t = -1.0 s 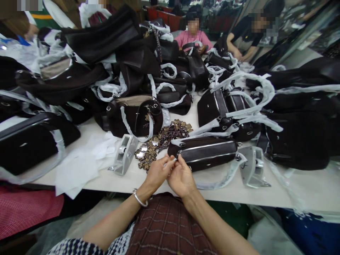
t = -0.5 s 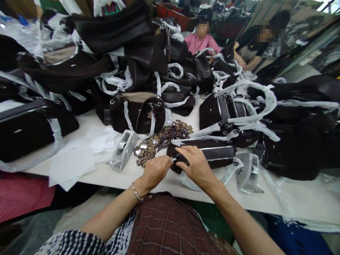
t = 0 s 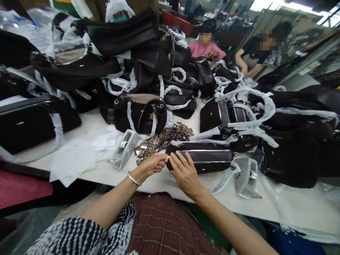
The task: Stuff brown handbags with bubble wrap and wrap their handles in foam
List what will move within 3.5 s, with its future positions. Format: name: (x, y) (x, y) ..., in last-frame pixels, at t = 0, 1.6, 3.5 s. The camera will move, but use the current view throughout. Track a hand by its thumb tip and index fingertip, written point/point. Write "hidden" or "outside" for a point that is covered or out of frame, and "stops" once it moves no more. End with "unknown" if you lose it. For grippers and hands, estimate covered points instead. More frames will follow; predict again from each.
dark brown zipped handbag: (202, 157) (206, 159) (312, 175)
left hand: (170, 156)/(166, 162) (199, 119)/(199, 118) unknown
right hand: (175, 169)/(168, 160) (237, 192)/(231, 186) (333, 168)/(282, 155)

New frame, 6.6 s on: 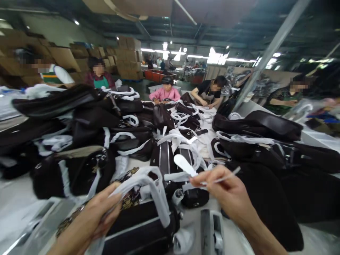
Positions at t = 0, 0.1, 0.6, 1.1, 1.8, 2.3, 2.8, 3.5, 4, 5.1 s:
dark brown zipped handbag: (139, 225) (124, 243) outside outside outside outside outside outside outside outside
narrow white tie strip: (199, 178) (184, 209) outside (117, 221) (99, 233) outside (59, 254) (62, 254) (60, 251) (58, 222)
left hand: (125, 188)/(127, 195) (121, 191)/(124, 199) (79, 243)/(98, 239) (83, 243)/(108, 230) (82, 241)/(108, 193) (71, 250)/(92, 235) (59, 253)/(75, 254) (49, 238)/(66, 232) (43, 243)/(57, 238) outside
right hand: (207, 182)/(208, 182) (194, 220)/(193, 221) outside (123, 228)/(127, 224) (104, 244)/(105, 231) outside outside/(71, 245) (48, 254)/(69, 254) (48, 244)/(71, 242) (18, 202)/(49, 202)

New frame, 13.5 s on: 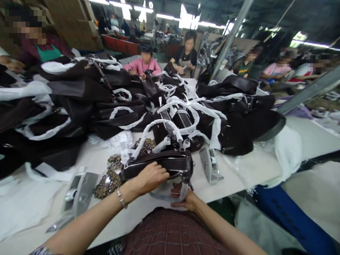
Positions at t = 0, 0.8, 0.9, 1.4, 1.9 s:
dark brown handbag with tan lining: (158, 169) (160, 163) (160, 163) (163, 166) (162, 163)
gold flower charm chain: hidden (179, 178) (176, 174) (185, 184) (183, 181)
left hand: (165, 179)/(165, 182) (183, 208)/(184, 208) (182, 211)/(182, 216) (164, 122)/(161, 123) (177, 175)/(181, 179)
right hand: (176, 185)/(174, 186) (174, 177)/(175, 174) (176, 173)/(176, 171) (179, 184)/(180, 182) (181, 187)/(177, 181)

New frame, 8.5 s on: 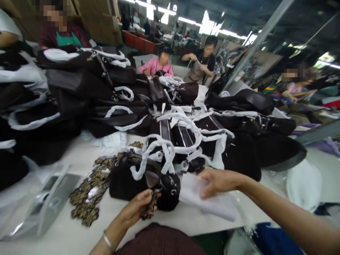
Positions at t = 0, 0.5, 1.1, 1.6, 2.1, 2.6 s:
white foam wrapping sheet: (206, 197) (173, 232) (161, 241) (146, 243) (150, 240) (155, 242)
gold flower charm chain: (150, 205) (153, 204) (149, 214) (149, 214) (154, 222) (154, 223)
left hand: (154, 197)/(155, 199) (157, 200)/(154, 197) (156, 205)/(151, 204) (154, 214)/(153, 196) (151, 221)/(141, 189) (149, 227)/(153, 212)
right hand: (206, 201)/(201, 197) (165, 223)/(165, 211) (160, 237)/(160, 221) (158, 210)/(153, 208) (156, 207)/(159, 203) (156, 207)/(160, 201)

